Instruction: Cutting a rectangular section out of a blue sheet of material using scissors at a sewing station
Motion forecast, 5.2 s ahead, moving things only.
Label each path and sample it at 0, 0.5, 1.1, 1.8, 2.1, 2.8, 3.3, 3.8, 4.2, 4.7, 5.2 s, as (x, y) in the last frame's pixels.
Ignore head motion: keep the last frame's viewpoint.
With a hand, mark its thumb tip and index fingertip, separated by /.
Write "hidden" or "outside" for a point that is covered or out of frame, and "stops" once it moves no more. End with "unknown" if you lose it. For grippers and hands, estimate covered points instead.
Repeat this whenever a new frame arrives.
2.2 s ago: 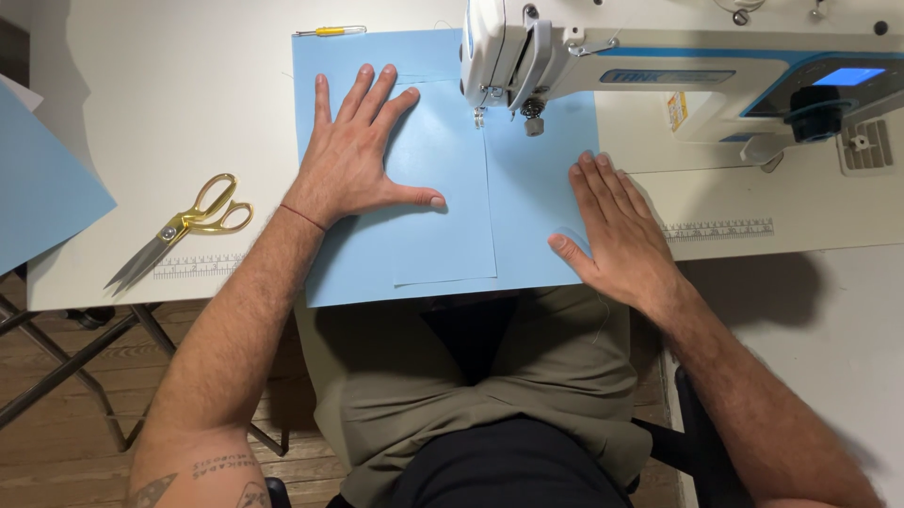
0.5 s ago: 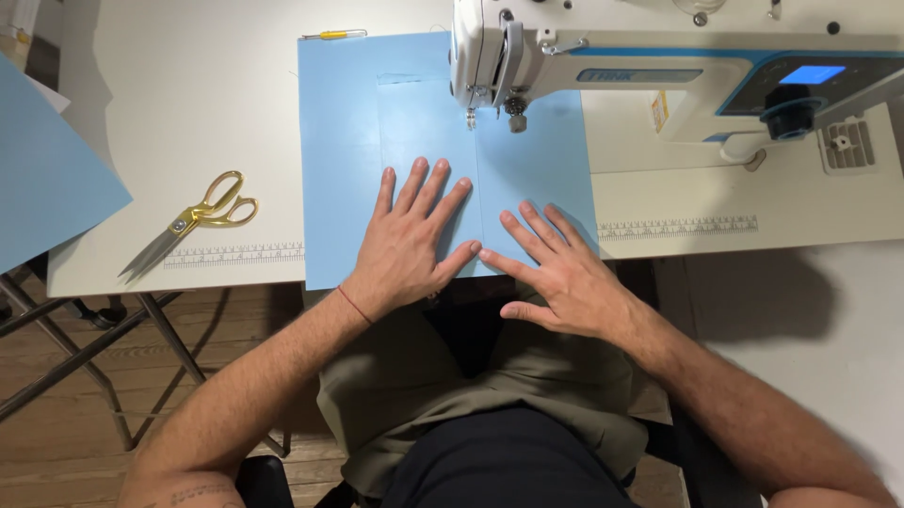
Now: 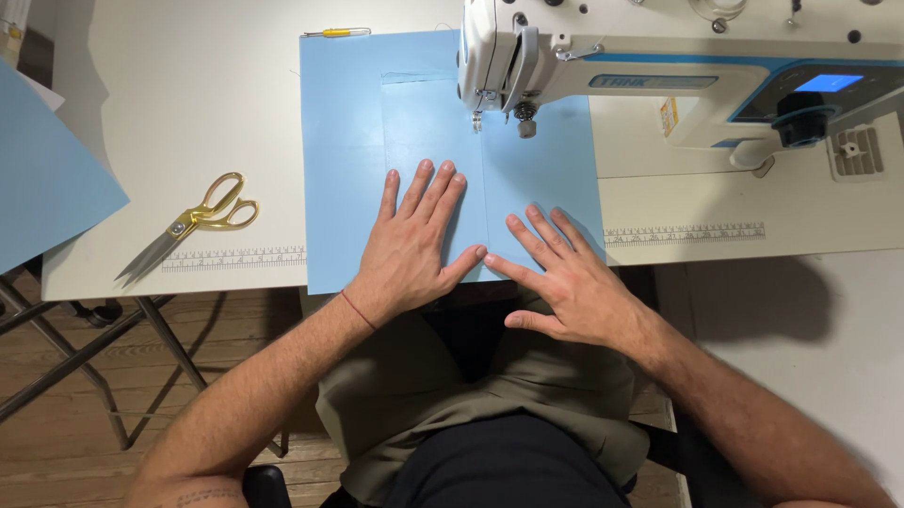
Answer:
light blue sheet with sewn-on panel: (451, 158) (449, 150) (448, 134) (446, 119) (445, 113) (444, 100) (443, 92) (443, 84) (442, 78) (441, 72) (440, 62)
left hand: (485, 249)/(460, 178) (485, 238)/(460, 168) (483, 223)/(458, 154) (482, 206)/(457, 140) (482, 201)/(457, 135) (480, 185)/(456, 121) (479, 179)/(456, 108) (468, 161)/(456, 98) (469, 157)/(454, 94) (468, 151)/(454, 86) (470, 146)/(453, 79)
right hand: (504, 328)/(484, 259) (503, 320)/(483, 247) (501, 312)/(486, 234) unknown

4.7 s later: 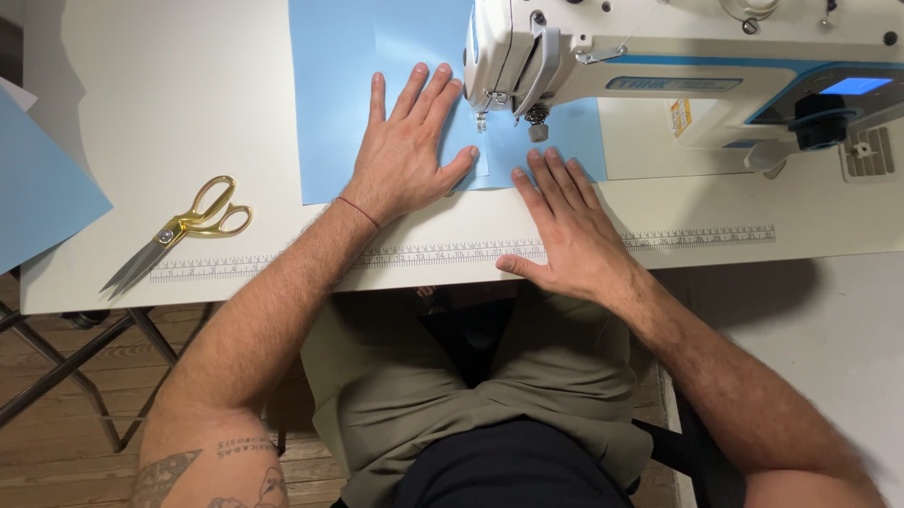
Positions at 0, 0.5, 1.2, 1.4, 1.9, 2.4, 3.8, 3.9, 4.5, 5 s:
light blue sheet with sewn-on panel: (445, 68) (444, 57) (448, 47) (448, 47) (448, 47) (448, 54) (446, 34) (446, 33) (446, 25) (447, 20)
left hand: (473, 151)/(458, 82) (475, 145)/(456, 74) outside outside (179, 66)/(146, 14) (448, 155)/(386, 91) (443, 140)/(382, 76) (443, 138)/(382, 74) (440, 134)/(378, 61) (446, 134)/(377, 56)
right hand: (498, 263)/(517, 168) (497, 257)/(517, 162) (493, 263)/(516, 161) (495, 262)/(515, 162) (499, 247)/(519, 162) (498, 249)/(522, 166) (495, 239)/(519, 149) (495, 237)/(519, 150) (500, 230)/(522, 139) (498, 225)/(521, 133)

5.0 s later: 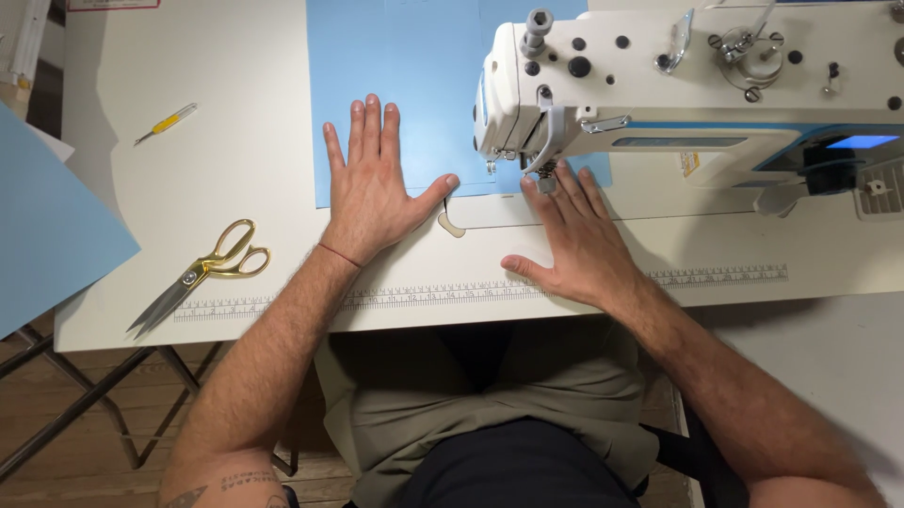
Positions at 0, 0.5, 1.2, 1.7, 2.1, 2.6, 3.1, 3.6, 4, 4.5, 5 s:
light blue sheet with sewn-on panel: (455, 73) (454, 73) (454, 67) (452, 61) (452, 63) (454, 60) (447, 61) (359, 68) (313, 81) (322, 85) (322, 85)
gold-handled scissors: (201, 270) (201, 270) (201, 270) (201, 270) (201, 270) (201, 270) (201, 270) (201, 270) (201, 270) (201, 270) (238, 355)
left hand: (454, 179)/(388, 105) (453, 172)/(388, 99) (452, 165)/(386, 90) (451, 162)/(384, 88) (451, 162)/(385, 86) (451, 162)/(392, 80) (446, 167)/(408, 97) (385, 164)/(338, 104) (355, 172)/(294, 116) (225, 280)/(192, 249) (224, 389)/(225, 350)
right hand: (504, 265)/(527, 177) (502, 256)/(527, 174) (524, 243)/(555, 164) (698, 241)/(729, 213) (697, 227)/(730, 209) (700, 243)/(742, 216) (689, 247)/(720, 229) (682, 281)/(698, 271) (609, 310)/(616, 298) (525, 349)/(524, 332) (417, 383)/(412, 341)

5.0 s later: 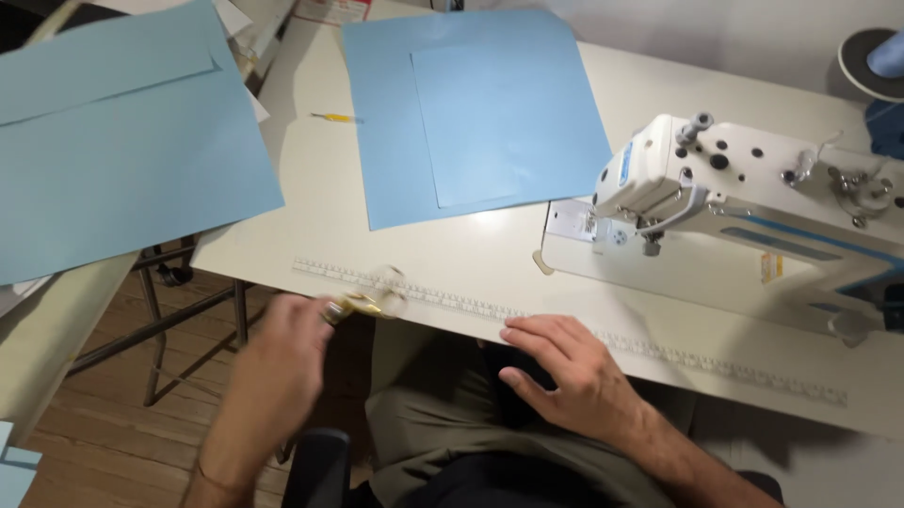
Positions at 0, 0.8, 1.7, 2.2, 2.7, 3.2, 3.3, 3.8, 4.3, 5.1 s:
light blue sheet with sewn-on panel: (473, 116) (473, 116) (473, 116) (473, 116) (479, 119) (414, 219) (411, 230) (444, 272) (434, 252) (434, 237)
gold-handled scissors: (342, 308) (527, 339) (652, 364) (692, 384) (664, 398) (597, 358) (592, 352) (580, 346) (578, 308) (552, 272)
yellow seam ripper: (336, 119) (336, 119) (332, 116) (624, 281) (644, 270) stops
left hand: (324, 331)/(330, 301) (487, 347)/(505, 347) (318, 122)/(317, 123) (603, 290)/(627, 269) (431, 178)/(439, 144) (461, 321)/(421, 257) (460, 328)/(419, 269) (509, 244)/(498, 178) (502, 201)/(460, 162) (496, 162)/(451, 158)
right hand: (501, 371)/(506, 335) (563, 353)/(566, 340) (631, 398)/(654, 394) (661, 426)/(657, 415) (643, 431)/(634, 421) (606, 382)/(587, 420) (599, 375)/(580, 415) (584, 353)/(569, 400) (579, 308)/(570, 361) (541, 287)/(553, 327)

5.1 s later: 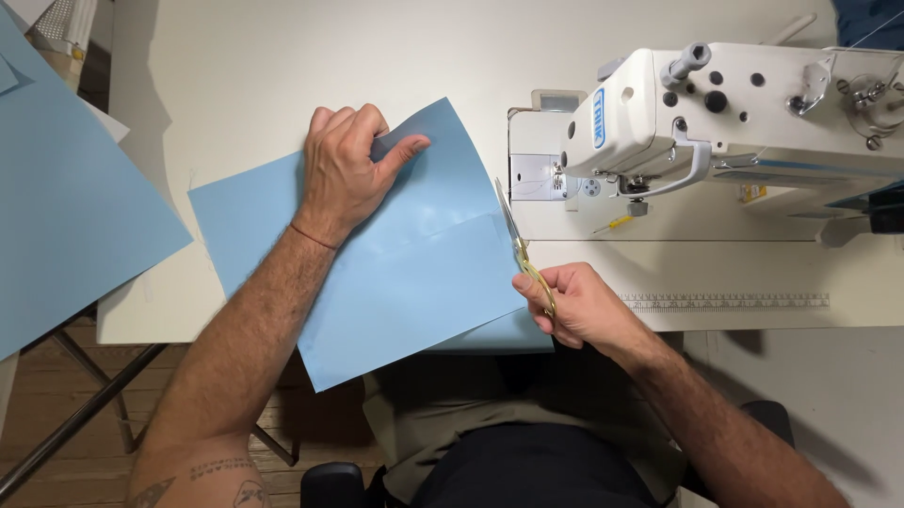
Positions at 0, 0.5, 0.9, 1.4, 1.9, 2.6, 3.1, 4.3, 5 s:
light blue sheet with sewn-on panel: (381, 247) (379, 250) (377, 250) (371, 251) (372, 250) (372, 250) (372, 250) (365, 274) (314, 236)
gold-handled scissors: (523, 257) (586, 295) (560, 290) (548, 276) (564, 282) (584, 274) (562, 262) (620, 298) (645, 305)
left hand: (431, 143)/(376, 149) (476, 251)/(464, 181) (473, 267)/(467, 177) (470, 269)/(461, 178) (476, 217)/(472, 217) (479, 215)/(479, 223) (477, 216)/(475, 223) (442, 217)/(416, 178) (404, 375)/(430, 365)
right hand: (514, 277)/(535, 317) (573, 350)/(623, 340) (559, 340)/(608, 331) (545, 326)/(589, 320) (564, 332)/(605, 328) (590, 329)/(622, 307) (582, 306)/(622, 297) (613, 349)/(650, 357) (640, 365)/(660, 363)

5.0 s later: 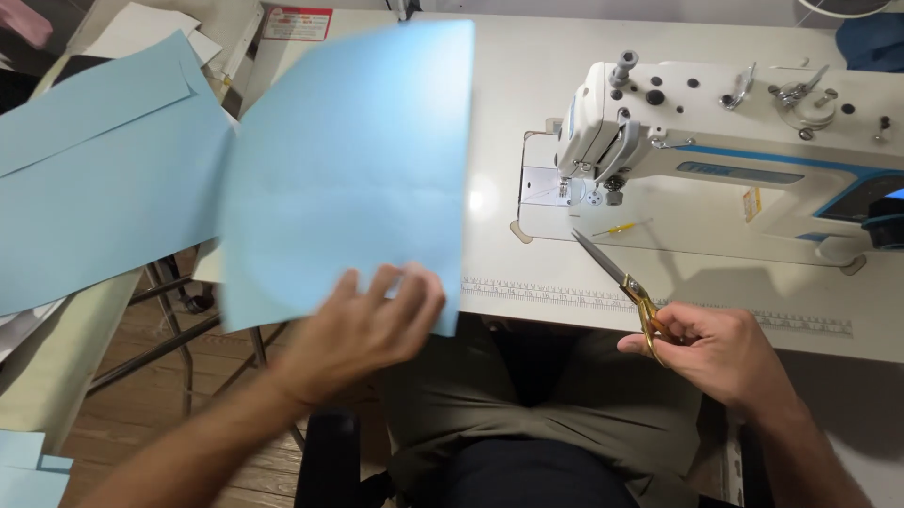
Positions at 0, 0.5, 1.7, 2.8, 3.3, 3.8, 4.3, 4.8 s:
light blue sheet with sewn-on panel: (353, 183) (457, 219) stops
gold-handled scissors: (634, 291) (611, 292) (549, 270) (503, 238) (488, 241) (487, 243) (478, 246) (475, 252)
left hand: (398, 281)/(418, 276) (466, 260)/(476, 251) (478, 231)/(477, 235) (409, 253)/(422, 237) (319, 251)/(320, 258) (322, 242)/(315, 251) (298, 255)/(296, 262) (312, 274)/(310, 261)
right hand: (627, 347)/(648, 347) (607, 336)/(645, 339) (558, 313)/(599, 297) (498, 291)/(517, 287) (485, 287)/(499, 289) (484, 286)/(495, 286) (475, 290)/(489, 287) (475, 296)/(491, 289)

